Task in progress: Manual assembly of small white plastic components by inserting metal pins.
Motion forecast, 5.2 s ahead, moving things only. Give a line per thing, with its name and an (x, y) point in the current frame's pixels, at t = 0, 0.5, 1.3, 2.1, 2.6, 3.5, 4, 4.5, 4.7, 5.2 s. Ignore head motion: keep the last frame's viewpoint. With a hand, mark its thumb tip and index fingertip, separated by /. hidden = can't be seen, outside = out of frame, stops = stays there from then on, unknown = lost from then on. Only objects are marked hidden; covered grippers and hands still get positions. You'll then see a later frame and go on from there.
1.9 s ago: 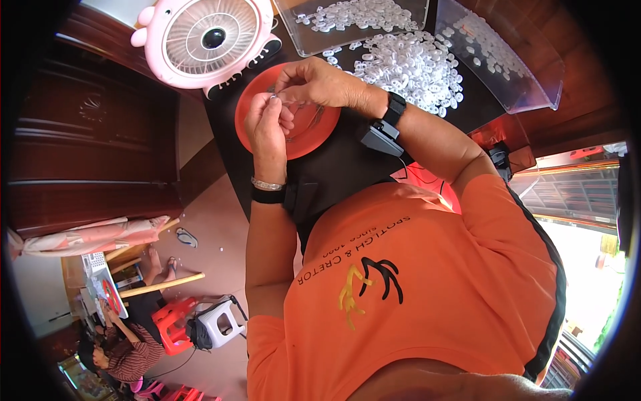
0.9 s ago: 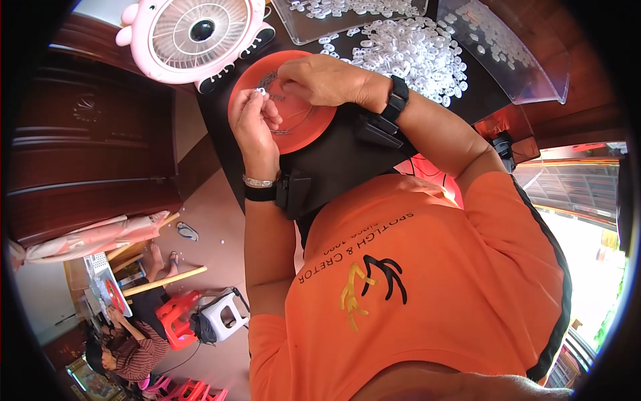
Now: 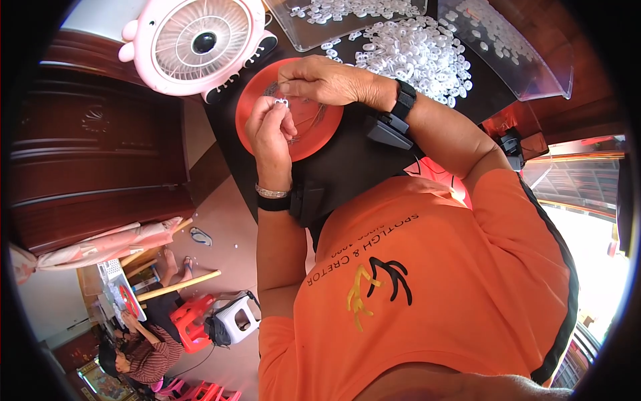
left hand: (278, 103)/(284, 113) (287, 103)/(291, 115) (285, 102)/(287, 112) (286, 101)/(289, 113) (289, 103)/(292, 114) (291, 103)/(293, 116) (279, 101)/(283, 111) stops
right hand: (281, 89)/(291, 90) (284, 94)/(294, 94) (282, 92)/(288, 94) (282, 92)/(291, 95) (284, 96)/(294, 96) (287, 97)/(298, 98) (298, 37)/(306, 39) (329, 56)/(324, 55) (327, 57)/(325, 53) (282, 78)/(278, 78)

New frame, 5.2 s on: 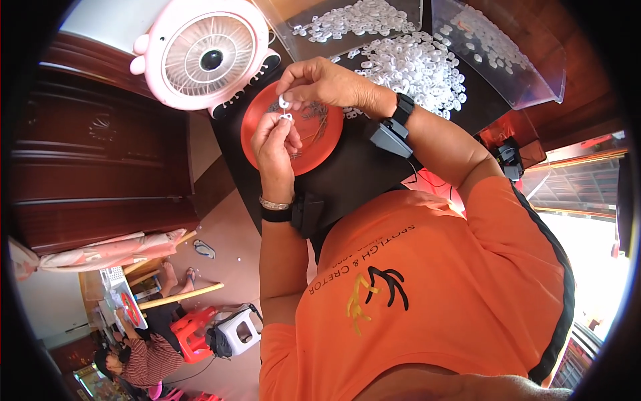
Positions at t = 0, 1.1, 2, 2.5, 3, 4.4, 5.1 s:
small white oval plastic cap: (283, 102) (284, 111) (286, 105) (284, 114) (283, 115) hidden hidden
left hand: (283, 119)/(292, 123) (273, 119)/(283, 124) (282, 119)/(289, 124) (285, 119)/(291, 125) (276, 119)/(287, 120) (254, 121)/(271, 123) (266, 116)/(282, 118)
right hand: (286, 98)/(281, 98) (285, 110)/(285, 110) (285, 101)/(277, 104) (286, 114)/(280, 112) (294, 131)/(278, 118) (262, 105)/(257, 89) outside

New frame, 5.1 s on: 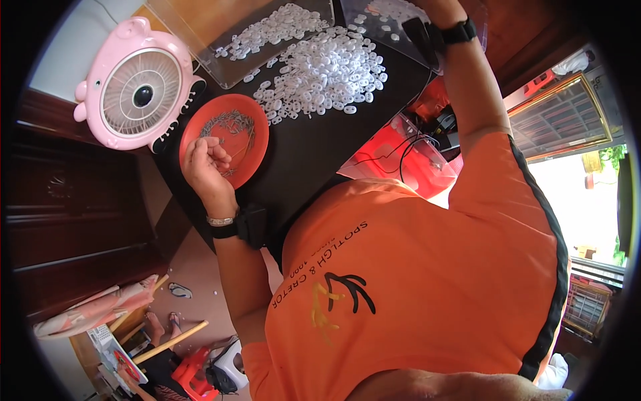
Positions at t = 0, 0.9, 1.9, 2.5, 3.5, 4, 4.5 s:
small white plastic base piece: hidden hidden (195, 141) (192, 141) (206, 139) (213, 138) (214, 137)
left hand: (198, 142)/(213, 140) (196, 141)/(209, 141) (191, 140)/(201, 141) (193, 143)/(197, 145) unknown
right hand: outside (296, 111)/(296, 105) (217, 136)/(213, 130) (235, 142)/(231, 139) (206, 128)/(216, 131) stops

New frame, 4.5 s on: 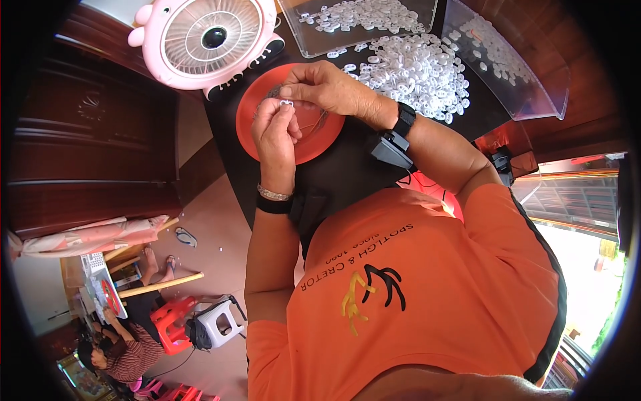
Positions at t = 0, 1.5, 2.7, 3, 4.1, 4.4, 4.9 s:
small white plastic base piece: (286, 103) (271, 100) (270, 86) (272, 85) (284, 94) stops
left hand: (287, 104)/(291, 113) (269, 100)/(276, 108) (273, 87)/(277, 96) (275, 84)/(279, 93) (284, 94)/(287, 104) stops
right hand: (282, 94)/(287, 100) (277, 95)/(287, 92) (369, 71)/(369, 59) (390, 84)/(383, 69) (350, 49)/(334, 49) (364, 51)/(353, 52) (364, 38)/(358, 37)

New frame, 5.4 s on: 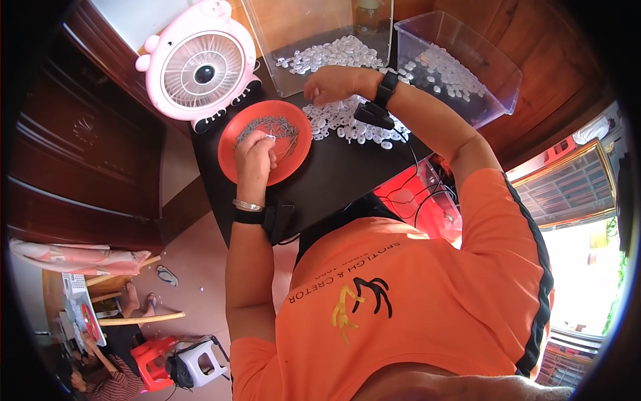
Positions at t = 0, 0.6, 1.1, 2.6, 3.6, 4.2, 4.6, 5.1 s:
small white plastic base piece: (270, 137) (272, 134) (263, 131) (252, 134) stops
thin metal pin: (270, 132) (272, 129) (260, 126) hidden (252, 131) (255, 131) hidden hidden
left hand: (269, 138)/(273, 145) (270, 135)/(276, 143) (260, 132)/(268, 136) (248, 136)/(255, 139) (251, 137)/(255, 144) (254, 137)/(258, 145) (250, 137)/(257, 143) (248, 134)/(258, 138)
right hand: (320, 101)/(313, 98) (308, 113)/(302, 108) (289, 95)/(284, 89) (256, 119)/(251, 120) (257, 121)/(253, 124) (256, 120)/(252, 124) (257, 134)/(251, 130) (261, 149)/(250, 135)

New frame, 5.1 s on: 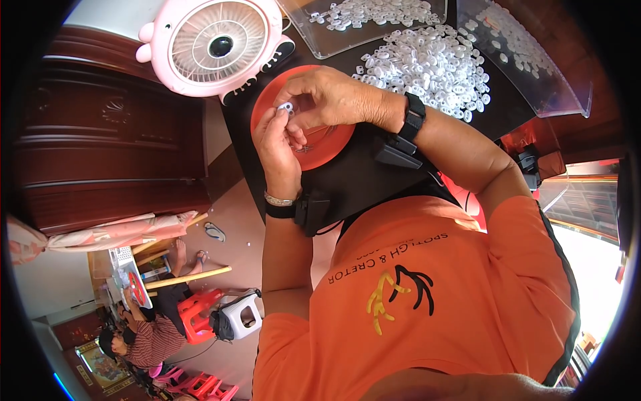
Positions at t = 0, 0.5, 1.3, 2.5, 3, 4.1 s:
left hand: (280, 108)/(293, 112) (275, 111)/(291, 117) (264, 112)/(279, 111) (264, 112)/(280, 121) (270, 109)/(287, 120) (278, 107)/(295, 118)
right hand: (296, 125)/(283, 110) (293, 125)/(284, 109) (289, 134)/(276, 108) (302, 47)/(301, 24) (445, 46)/(446, 34) (390, 99)/(390, 93)

